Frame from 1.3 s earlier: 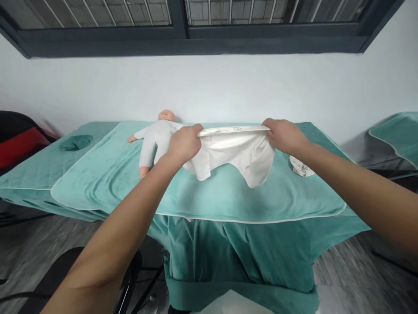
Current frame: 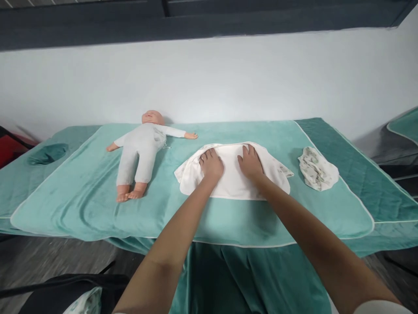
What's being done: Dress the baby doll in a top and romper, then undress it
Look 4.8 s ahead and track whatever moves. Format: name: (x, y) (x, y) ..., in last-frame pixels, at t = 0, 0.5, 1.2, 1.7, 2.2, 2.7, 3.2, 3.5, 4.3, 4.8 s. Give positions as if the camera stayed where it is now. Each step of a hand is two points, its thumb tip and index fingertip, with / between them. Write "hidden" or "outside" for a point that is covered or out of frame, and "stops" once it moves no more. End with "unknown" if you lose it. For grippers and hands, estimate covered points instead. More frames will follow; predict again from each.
left hand: (218, 158)/(212, 149) (220, 150)/(214, 144) (220, 159)/(211, 152) (221, 164)/(211, 156) (220, 169)/(212, 160) (178, 169)/(174, 170) (174, 164)/(174, 165) (174, 163)/(173, 163) (172, 159)/(171, 159) (173, 162)/(171, 158)
right hand: (241, 156)/(243, 146) (239, 150)/(243, 143) (236, 155)/(237, 149) (237, 160)/(241, 151) (240, 165)/(243, 156) (241, 171)/(242, 162) (243, 184)/(241, 176) (226, 174)/(227, 165) (210, 152)/(209, 149) (208, 186)/(206, 175)

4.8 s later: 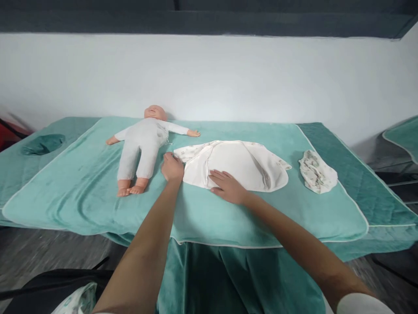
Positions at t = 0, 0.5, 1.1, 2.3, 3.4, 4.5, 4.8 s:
baby doll with white cloth body: (144, 140) (144, 140) (144, 140) (143, 142) (231, 152) (234, 158) (245, 159)
white printed long-sleeved baby top: (233, 164) (232, 166) (233, 165) (211, 169) (211, 169) (212, 172) (220, 170)
left hand: (175, 158)/(173, 154) (176, 158)/(174, 155) (176, 157)/(175, 155) (131, 138)/(138, 144) (226, 149)/(222, 144) (207, 153)/(203, 149) (199, 149)/(201, 151)
right hand: (211, 184)/(208, 173) (280, 161)/(285, 164) (285, 157)/(285, 154) (154, 118)/(168, 116) (230, 123)/(237, 122) (203, 144)/(204, 138) (206, 148)/(210, 143)

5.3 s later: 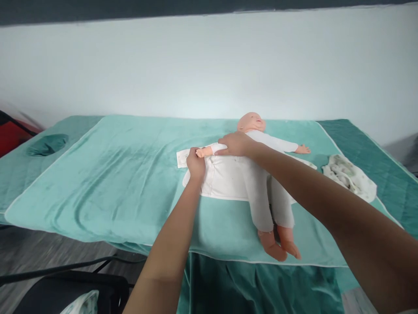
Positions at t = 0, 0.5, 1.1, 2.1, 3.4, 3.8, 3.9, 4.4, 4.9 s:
baby doll with white cloth body: (263, 169) (266, 170) (265, 169) (245, 165) (249, 170) (249, 170) (249, 170) (242, 171) (239, 174)
white printed long-sleeved baby top: (229, 176) (230, 177) (230, 179) (274, 179) (242, 164) (247, 171) (240, 173) (265, 174) (264, 172)
left hand: (202, 151)/(202, 152) (211, 153)/(210, 154) (224, 151)/(223, 155) (222, 132)/(221, 139) (248, 195)/(250, 194) (245, 155)/(244, 146) (256, 147)/(252, 139) (272, 149)/(273, 146) (267, 142)/(272, 137)
right hand: (215, 154)/(223, 149) (218, 155)/(226, 150) (224, 149)/(223, 145) (263, 154)/(261, 139) (262, 154)/(257, 141) (262, 155)/(257, 142) (261, 155)/(257, 142) (292, 147)/(294, 143) unknown

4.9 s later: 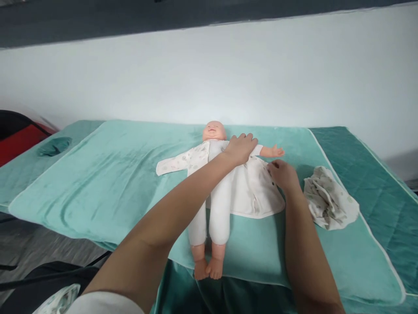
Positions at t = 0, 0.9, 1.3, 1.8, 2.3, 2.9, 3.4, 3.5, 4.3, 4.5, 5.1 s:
white printed long-sleeved baby top: (241, 182) (238, 177) (228, 169) (222, 171) (223, 171) (223, 170) (223, 168) (223, 169) (220, 167) (219, 167) (216, 168)
left hand: (245, 151)/(252, 146) (248, 156)/(252, 148) (221, 143)/(225, 144) (212, 145)/(214, 146) (223, 161)/(217, 162) (213, 154)/(211, 153) (213, 140)/(211, 144) (212, 140)/(210, 144) (162, 177)/(159, 165) (161, 174)/(161, 164) (157, 172)/(160, 164)

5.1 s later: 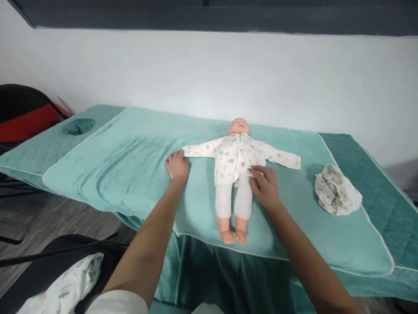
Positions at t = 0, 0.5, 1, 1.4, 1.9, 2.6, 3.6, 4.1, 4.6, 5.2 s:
baby doll with white cloth body: (236, 167) (236, 167) (236, 167) (236, 167) (236, 167) (236, 167) (238, 157) stops
white printed long-sleeved baby top: (238, 158) (239, 158) (240, 160) (241, 160) (240, 159) (241, 161) (239, 150) stops
left hand: (183, 157)/(185, 151) (183, 157)/(185, 151) (183, 159)/(184, 151) (191, 172)/(194, 163) (216, 185)/(219, 182) (208, 182)/(211, 176) (224, 145)/(228, 145) (207, 140)/(218, 139) (187, 143)/(192, 135) (186, 146)/(182, 142)
right hand: (253, 178)/(248, 171) (251, 186)/(247, 184) (269, 169)/(270, 168) (267, 181)/(269, 171) (256, 189)/(260, 180) (270, 190)/(272, 179) (258, 151)/(260, 152) (272, 147)/(264, 143) (296, 150)/(291, 144) (305, 164)/(310, 159)

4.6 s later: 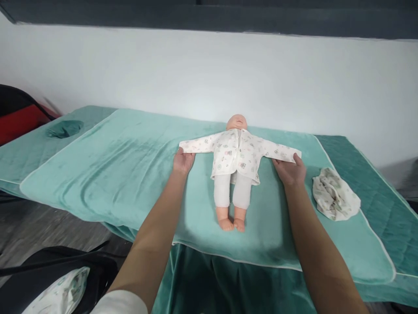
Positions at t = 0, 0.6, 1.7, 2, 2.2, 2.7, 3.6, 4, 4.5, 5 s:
white printed long-sleeved baby top: (236, 153) (237, 151) (239, 156) (240, 158) stops
white printed baby romper: (335, 195) (335, 195) (335, 195) (335, 195) (335, 195) (335, 195) (301, 190) (239, 194) (218, 196) (221, 217)
left hand: (181, 146)/(187, 138) (180, 150)/(176, 145) (212, 177)/(214, 178) (210, 178)/(211, 179) (212, 176)/(212, 169) (209, 172)/(209, 166) (238, 194)/(240, 181) (234, 180)/(234, 181) (220, 159)/(210, 160) (207, 147)/(193, 139)
right hand: (294, 153)/(289, 147) (303, 167)/(308, 162) (262, 183)/(262, 175) (266, 181)/(267, 175) (264, 181)/(265, 171) (264, 184)/(266, 173) (319, 197)/(316, 197) (255, 215)/(250, 197) (220, 192)/(225, 132) (229, 197)/(247, 157)

